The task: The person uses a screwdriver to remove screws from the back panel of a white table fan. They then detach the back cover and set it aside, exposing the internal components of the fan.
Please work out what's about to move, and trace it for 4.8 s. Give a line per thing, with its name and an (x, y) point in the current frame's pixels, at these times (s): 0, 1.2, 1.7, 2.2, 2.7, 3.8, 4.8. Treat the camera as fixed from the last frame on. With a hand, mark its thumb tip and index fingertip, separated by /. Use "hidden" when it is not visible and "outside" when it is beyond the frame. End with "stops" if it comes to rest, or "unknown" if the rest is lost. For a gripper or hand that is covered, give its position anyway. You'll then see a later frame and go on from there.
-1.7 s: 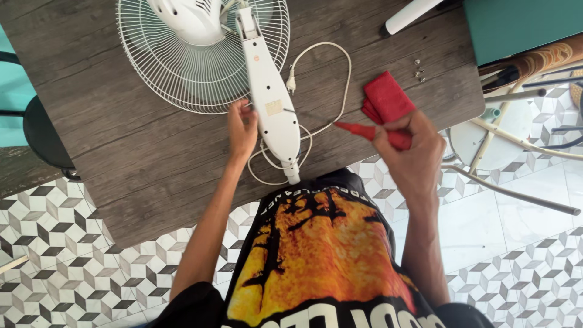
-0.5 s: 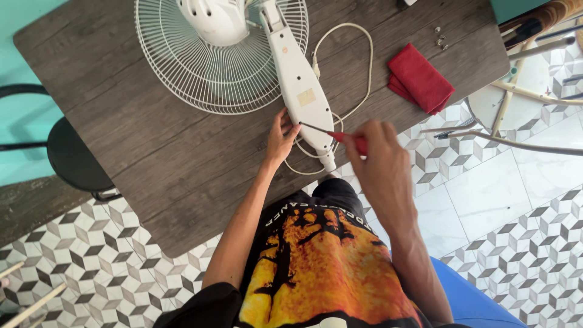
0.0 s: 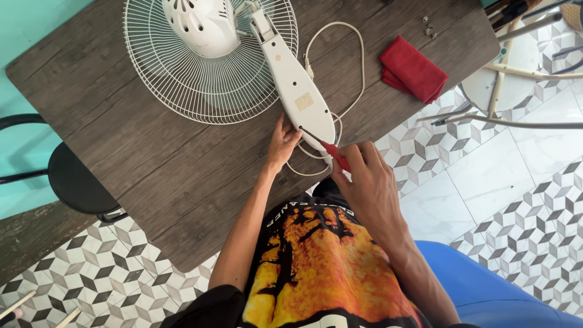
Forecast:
red screwdriver with yellow cap: (335, 153) (315, 145) (322, 142) (319, 138) (324, 130) (315, 126) (316, 124)
left hand: (300, 132)/(283, 114) (303, 134)/(288, 113) (303, 134)/(285, 115) (307, 141)/(311, 115) (316, 135)/(323, 121) (317, 135)/(323, 116) (321, 134)/(324, 109)
right hand: (333, 162)/(343, 153) (310, 154)/(324, 141) (319, 153)/(335, 144) (318, 150)/(322, 137) (311, 138)/(343, 131) (318, 142)/(311, 119) (312, 145)/(313, 108)

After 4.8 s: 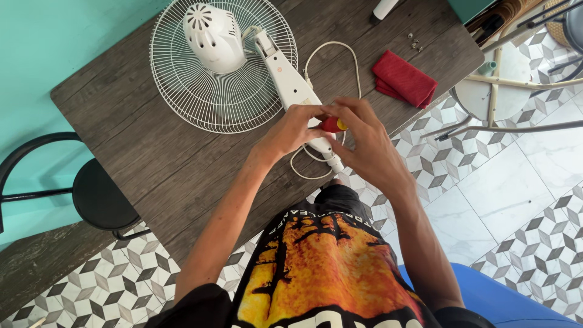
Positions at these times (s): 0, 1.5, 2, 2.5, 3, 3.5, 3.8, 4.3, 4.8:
right hand: (326, 141)/(326, 107) (329, 131)/(330, 108) (334, 129)/(326, 103) (336, 129)/(324, 103) (334, 125)/(325, 101) (330, 132)/(326, 104) (333, 125)/(323, 101) (336, 129)/(325, 100) (336, 130)/(332, 101)

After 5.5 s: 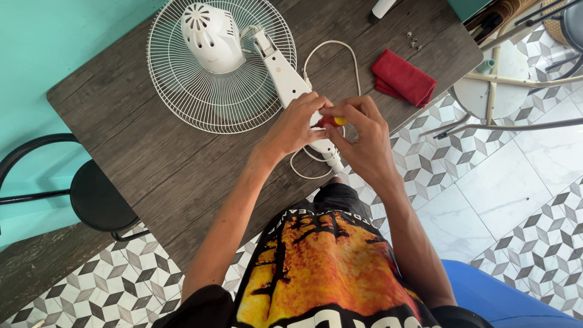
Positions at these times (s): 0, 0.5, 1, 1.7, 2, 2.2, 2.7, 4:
red screwdriver with yellow cap: (327, 121) (329, 117) (326, 118) (330, 123) (337, 122) (355, 118) (363, 112) (354, 86)
left hand: (332, 134)/(328, 110) (332, 133)/(329, 108) (331, 135)/(331, 108) (334, 136)/(328, 109) (322, 135)/(321, 105) (295, 124)/(292, 109) (295, 140)/(286, 127) (311, 118)/(291, 97)
right hand: (329, 129)/(327, 109) (330, 128)/(329, 96) (333, 129)/(325, 102) (328, 137)/(329, 105) (340, 131)/(339, 104) (363, 125)/(370, 101) (376, 122)/(389, 102) (365, 100)/(376, 79)

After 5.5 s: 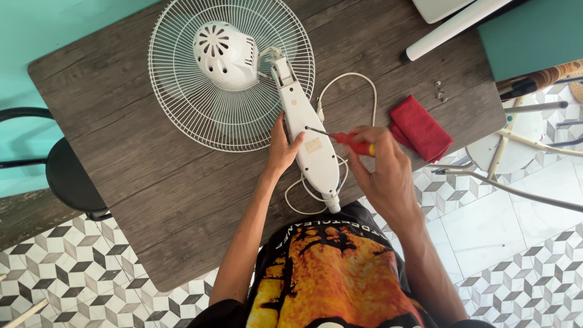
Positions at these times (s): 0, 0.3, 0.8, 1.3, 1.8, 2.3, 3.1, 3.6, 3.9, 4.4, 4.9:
red screwdriver with yellow cap: (348, 139) (348, 139) (344, 130) (345, 128) (345, 126) (345, 127) (342, 132) (341, 128) (347, 129) (348, 129) (350, 133)
left hand: (306, 132)/(282, 111) (324, 139)/(332, 117) (332, 139)/(334, 126) (336, 139)/(340, 122) (342, 140)/(346, 123) (339, 143)/(337, 128) (339, 144)/(343, 125) (341, 145)/(339, 127) (338, 140)/(343, 122) (343, 144)/(347, 124) (343, 143)/(348, 125)
right hand: (347, 149)/(363, 139) (350, 154)/(358, 142) (340, 135)/(358, 118) (347, 139)/(359, 113) (349, 134)/(366, 111) (349, 134)/(365, 114) (343, 144)/(361, 116) (343, 136)/(356, 113) (358, 143)/(358, 115) (346, 143)/(356, 115) (346, 138)/(363, 110)

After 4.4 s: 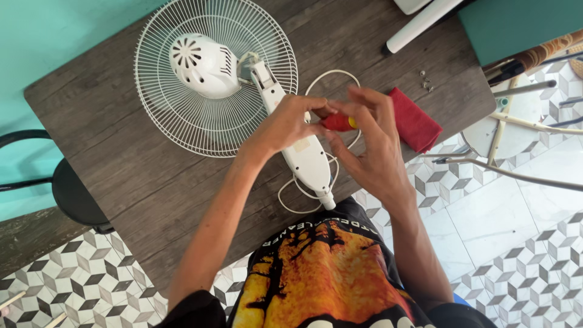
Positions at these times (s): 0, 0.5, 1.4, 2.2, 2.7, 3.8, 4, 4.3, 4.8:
red screwdriver with yellow cap: (334, 122) (338, 125) (326, 122) (333, 124) (334, 123) (335, 122) (332, 128) (354, 117) (366, 104)
left hand: (333, 137)/(336, 116) (333, 136)/(337, 118) (325, 139)/(325, 125) (326, 139)/(329, 120) (333, 138)/(335, 116) (326, 133)/(326, 114) (325, 137)/(319, 125) (297, 127)/(289, 88) (275, 115)/(256, 105)
right hand: (332, 136)/(337, 107) (333, 131)/(347, 101) (343, 130)/(340, 99) (330, 131)/(340, 91) (336, 133)/(342, 93) (331, 131)/(347, 90) (321, 140)/(339, 103) (360, 125)/(374, 97) (378, 107)/(401, 89)

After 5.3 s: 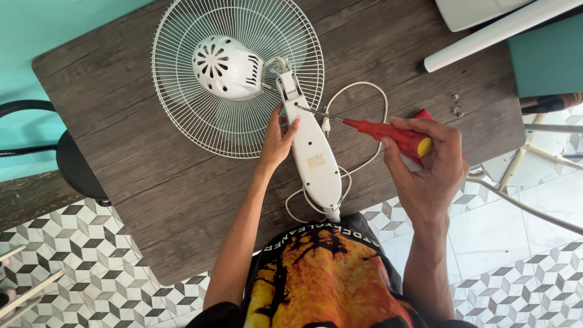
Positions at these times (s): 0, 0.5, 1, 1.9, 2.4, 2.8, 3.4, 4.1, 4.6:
red screwdriver with yellow cap: (373, 130) (362, 127) (346, 114) (340, 112) (337, 116) (338, 106) (341, 98) (346, 101) (346, 101)
left hand: (299, 119)/(283, 102) (301, 119)/(286, 104) (302, 119)/(288, 104) (303, 123)/(289, 109) (320, 123)/(328, 102) (325, 112)/(335, 97) (325, 105)/(332, 94) stops
right hand: (386, 136)/(415, 124) (365, 133)/(391, 119) (342, 118)/(377, 99) (333, 123)/(362, 106) (338, 138)/(348, 106) (333, 116)/(352, 82) (333, 105)/(359, 78) (338, 112)/(352, 87) (339, 103)/(363, 92)

